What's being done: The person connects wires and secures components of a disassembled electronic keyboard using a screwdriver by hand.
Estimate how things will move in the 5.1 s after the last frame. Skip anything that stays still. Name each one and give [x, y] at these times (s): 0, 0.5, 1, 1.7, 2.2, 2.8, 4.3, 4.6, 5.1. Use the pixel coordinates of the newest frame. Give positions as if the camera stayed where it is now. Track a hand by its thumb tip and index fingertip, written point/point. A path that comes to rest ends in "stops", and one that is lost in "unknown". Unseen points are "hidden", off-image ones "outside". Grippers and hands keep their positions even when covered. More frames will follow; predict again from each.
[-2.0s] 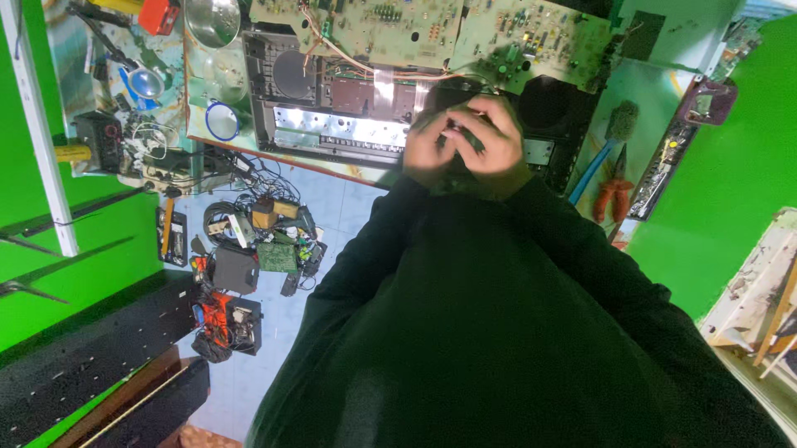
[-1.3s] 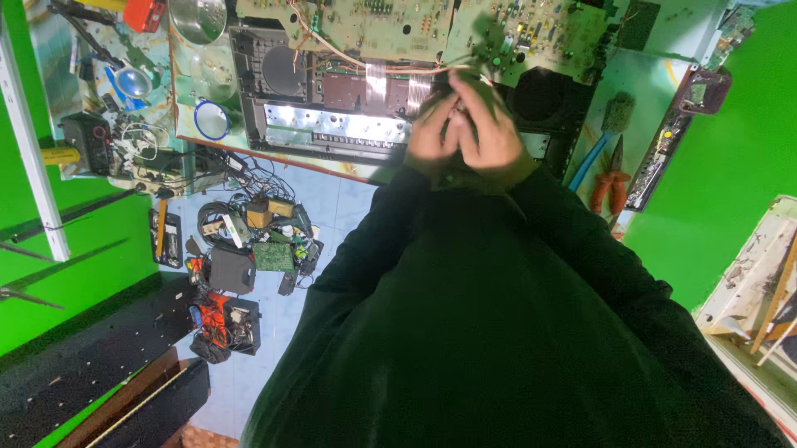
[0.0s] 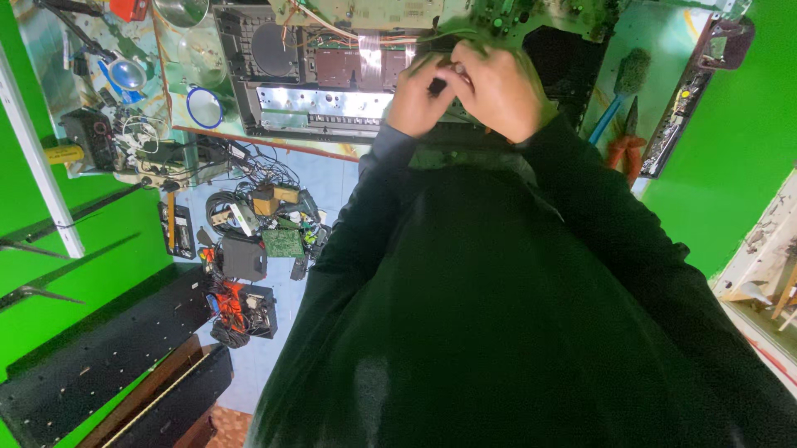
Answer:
screwdriver with translucent amber handle: hidden hidden hidden [417, 76] [407, 61] [477, 29] outside outside outside
left hand: [455, 83]/[452, 65] [448, 87]/[451, 68] [445, 76]/[450, 62] [432, 87]/[435, 70] [430, 110]/[441, 99] [444, 91]/[476, 123] outside outside outside
right hand: [445, 80]/[454, 62] [452, 85]/[454, 61] [490, 71]/[478, 38] [451, 111]/[453, 83] [438, 125]/[433, 117] [491, 162]/[493, 151] outside outside outside

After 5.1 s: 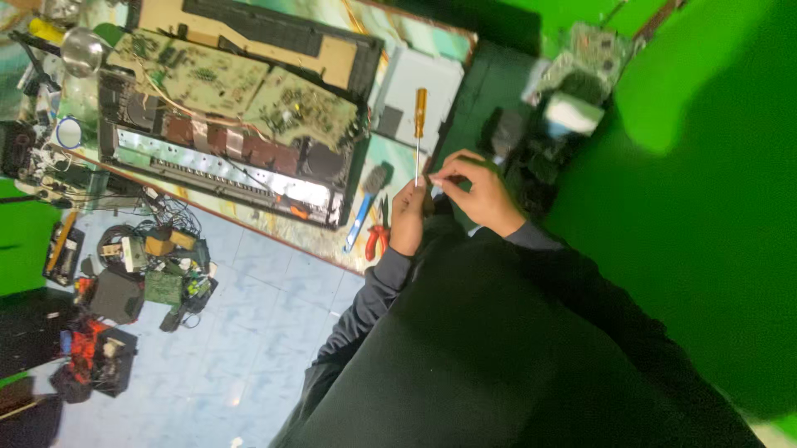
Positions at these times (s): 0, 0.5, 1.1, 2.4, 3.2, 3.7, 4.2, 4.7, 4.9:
screwdriver with translucent amber handle: [420, 131] [324, 112] [278, 84] [222, 118] [225, 123] [201, 152] [156, 176] [125, 169] [86, 166]
left hand: [419, 180]/[434, 191] [339, 153]/[357, 158] [297, 109]/[318, 117] [217, 177]/[239, 181] [193, 166]/[205, 170] [167, 186]/[180, 190] [124, 181]/[138, 189] [103, 152]/[111, 170] [77, 136]/[85, 153]
right hand: [439, 183]/[435, 177] [342, 146]/[345, 142] [306, 80]/[302, 74] [212, 158]/[211, 160] [199, 154]/[198, 154] [170, 181]/[172, 179] [117, 185]/[121, 183] [88, 166]/[91, 163] [53, 148]/[57, 147]

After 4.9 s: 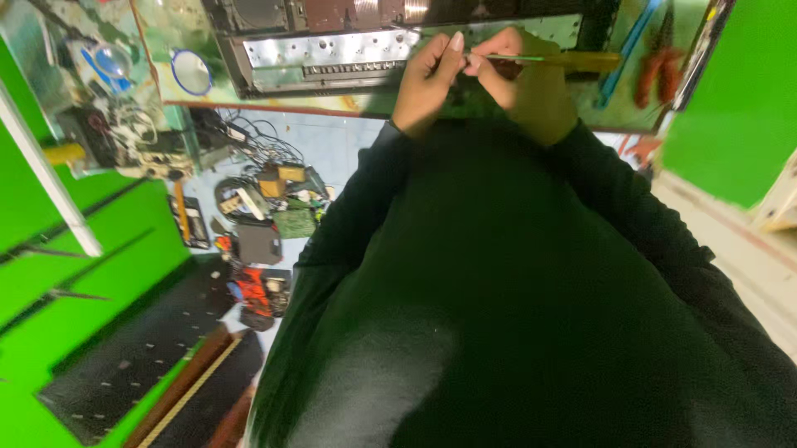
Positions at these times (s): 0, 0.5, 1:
screwdriver with translucent amber handle: [560, 60] [481, 58] [474, 23]
left hand: [459, 40]/[460, 66] [404, 30]/outside [394, 18]/outside
right hand: [478, 61]/[483, 57] [435, 25]/[440, 21] [432, 3]/[438, 8]

